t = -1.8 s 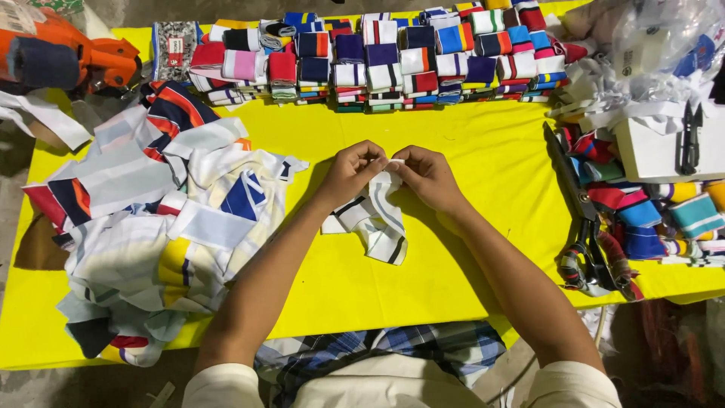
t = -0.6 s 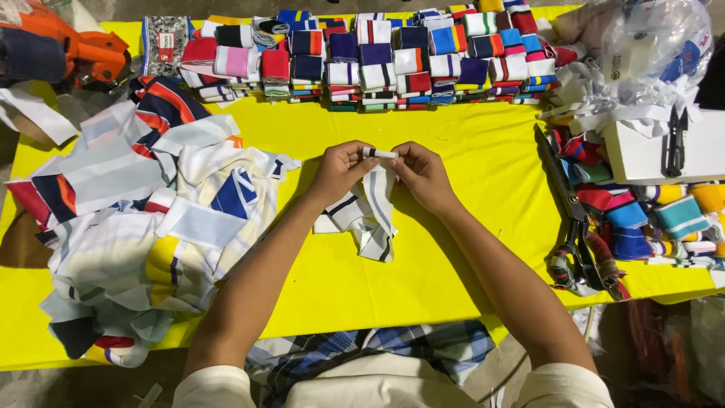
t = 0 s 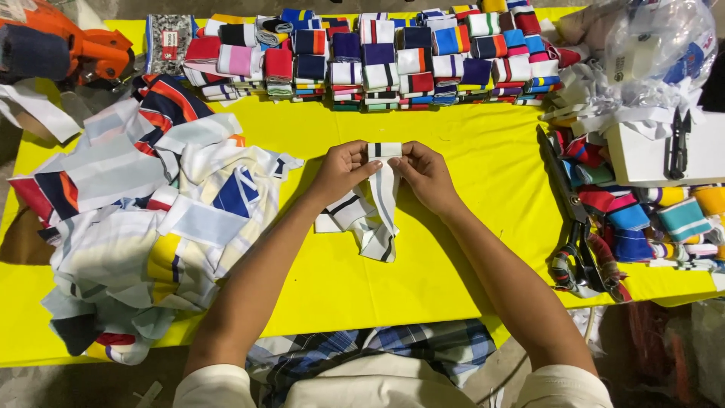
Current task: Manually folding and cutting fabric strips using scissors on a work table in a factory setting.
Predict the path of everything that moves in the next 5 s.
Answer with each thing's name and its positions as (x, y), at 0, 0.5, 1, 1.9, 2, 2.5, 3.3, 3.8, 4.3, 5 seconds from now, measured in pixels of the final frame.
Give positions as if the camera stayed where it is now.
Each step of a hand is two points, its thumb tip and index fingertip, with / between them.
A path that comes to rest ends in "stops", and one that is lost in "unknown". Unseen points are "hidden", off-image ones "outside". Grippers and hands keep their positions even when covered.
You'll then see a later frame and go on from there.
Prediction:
right hand: (392, 161)/(387, 156) (396, 163)/(389, 156) (404, 161)/(393, 159) (391, 168)/(385, 165) (391, 167)/(384, 165) (391, 169)/(387, 161) (397, 165)/(391, 157) (420, 153)/(395, 156) (394, 167)/(392, 157) (392, 166)/(386, 167)

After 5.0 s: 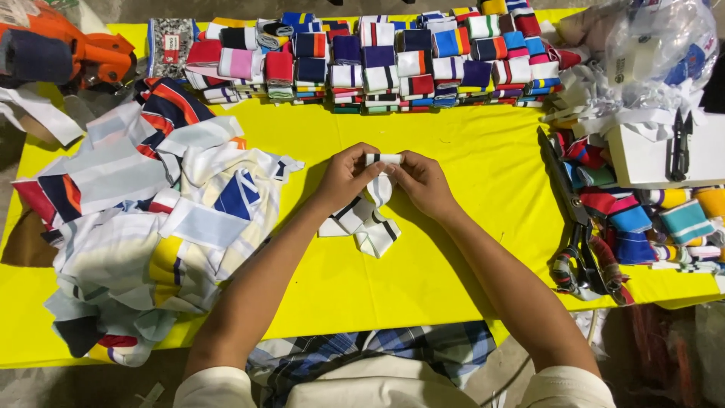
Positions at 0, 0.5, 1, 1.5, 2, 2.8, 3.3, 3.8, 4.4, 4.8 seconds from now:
white fabric strip with black stripe: (379, 196) (377, 193) (375, 195) (376, 201) (382, 195) (426, 154) (416, 200) (396, 195) (386, 199) (388, 200)
left hand: (384, 163)/(383, 160) (384, 167)/(382, 159) (375, 167)/(380, 159) (375, 162)/(385, 163) (383, 168)/(385, 159) (353, 198)/(365, 182) (335, 206)/(315, 181) (385, 165)/(384, 161) stops
right hand: (391, 168)/(386, 169) (391, 166)/(386, 161) (396, 166)/(389, 160) (392, 172)/(382, 160) (390, 173)/(389, 160) (514, 109)/(521, 108) (475, 112)/(483, 109) (394, 168)/(394, 156) (388, 172)/(383, 168) (395, 161)/(386, 172)

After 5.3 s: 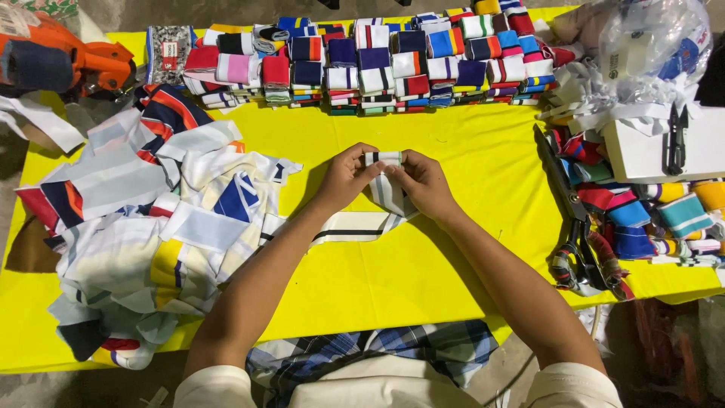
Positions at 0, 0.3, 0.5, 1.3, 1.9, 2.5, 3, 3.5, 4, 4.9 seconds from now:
left hand: (382, 162)/(381, 159) (382, 164)/(382, 159) (383, 167)/(382, 161) (376, 165)/(379, 159) (365, 157)/(381, 156) (381, 166)/(382, 159) (380, 164)/(382, 163) (381, 163)/(379, 163) (381, 164)/(378, 162) (368, 162)/(378, 159)
right hand: (390, 169)/(384, 165) (393, 166)/(386, 162) (395, 166)/(388, 161) (392, 168)/(387, 157) (401, 166)/(389, 161) (399, 164)/(397, 141) (392, 171)/(387, 165) (386, 176)/(382, 166) (384, 174)/(377, 163) (404, 162)/(389, 159)

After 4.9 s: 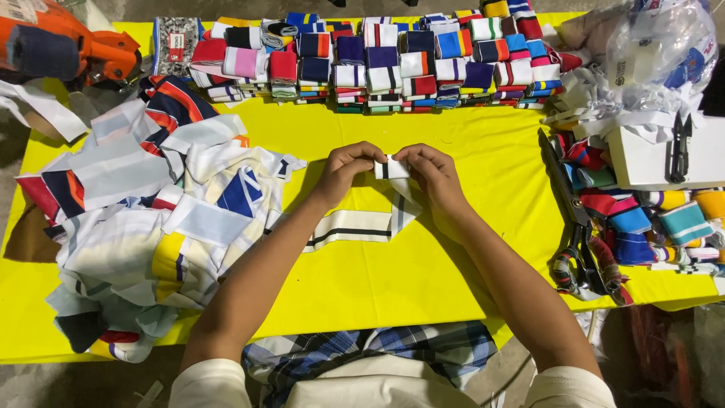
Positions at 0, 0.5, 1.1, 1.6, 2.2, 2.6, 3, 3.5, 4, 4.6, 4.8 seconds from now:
white fabric strip with black stripe: (402, 199) (395, 196) (398, 196) (399, 197) (391, 198) (385, 181) (319, 155) (364, 203) (382, 207) stops
left hand: (373, 161)/(384, 158) (384, 159)/(386, 154) (387, 160)/(388, 156) (386, 163)/(389, 156) (388, 167)/(390, 152) (378, 138)/(376, 130) (249, 72)/(247, 75) (326, 105)/(322, 98) (387, 156)/(387, 154) (370, 159)/(382, 157) (387, 169)/(388, 136)
right hand: (410, 161)/(395, 159) (395, 168)/(401, 128) (390, 175)/(386, 162) (396, 165)/(394, 156) (398, 172)/(395, 155) (374, 196)/(368, 190) (373, 228)/(356, 221) (407, 189)/(405, 187) (394, 172)/(390, 159) (408, 165)/(392, 154) (397, 166)/(396, 152)

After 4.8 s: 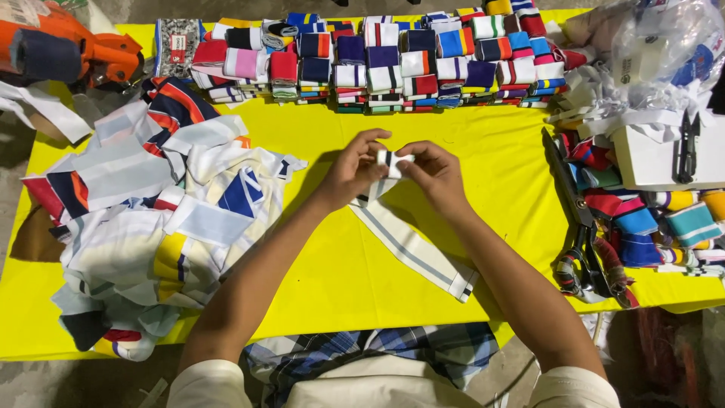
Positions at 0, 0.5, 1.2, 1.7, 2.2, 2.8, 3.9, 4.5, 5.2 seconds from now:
white fabric strip with black stripe: (379, 210) (389, 214) (385, 211) (383, 214) (381, 217) (387, 216) (393, 219) (393, 220) (399, 220)
left hand: (388, 171)/(389, 137) (374, 170)/(384, 167) (372, 162)/(373, 153) (361, 155)/(375, 145) (371, 151)/(375, 149) (381, 162)/(379, 152) (372, 153)/(379, 152) (366, 151)/(374, 152) (369, 158)/(378, 152)
right hand: (398, 167)/(398, 153) (387, 164)/(384, 152) (386, 156)/(378, 147) (387, 162)/(380, 151) (369, 174)/(381, 122) (388, 153)/(386, 148) (389, 159)/(391, 142) (383, 164)/(384, 143) (403, 160)/(388, 151)

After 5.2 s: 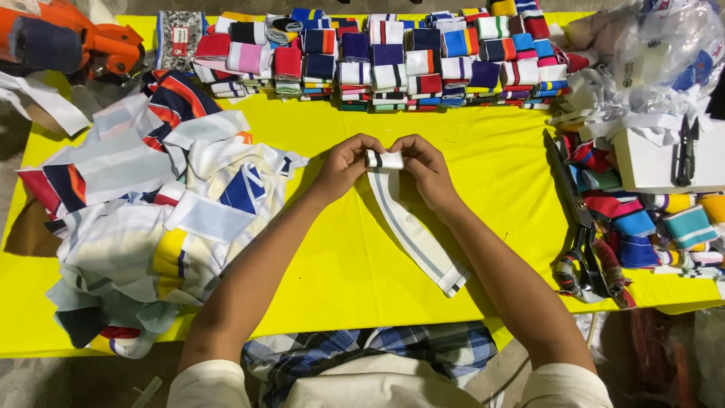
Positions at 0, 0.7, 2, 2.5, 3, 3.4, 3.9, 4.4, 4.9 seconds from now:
white fabric strip with black stripe: (402, 218) (404, 206) (405, 197) (406, 197) (396, 181) (352, 154) (376, 169) (381, 177) (382, 170)
left hand: (373, 154)/(382, 148) (381, 155)/(383, 152) (388, 165)/(380, 147) (380, 163)/(390, 154) (376, 145)/(376, 147) (310, 114)/(308, 111) (368, 138)/(365, 131) (377, 145)/(380, 145) (381, 150)/(381, 146)
right hand: (406, 157)/(392, 148) (391, 161)/(390, 148) (396, 155)/(393, 143) (409, 149)/(396, 145) (386, 168)/(390, 146) (374, 188)/(372, 183) (390, 161)/(398, 142) (390, 164)/(387, 162) (393, 160)/(389, 152)

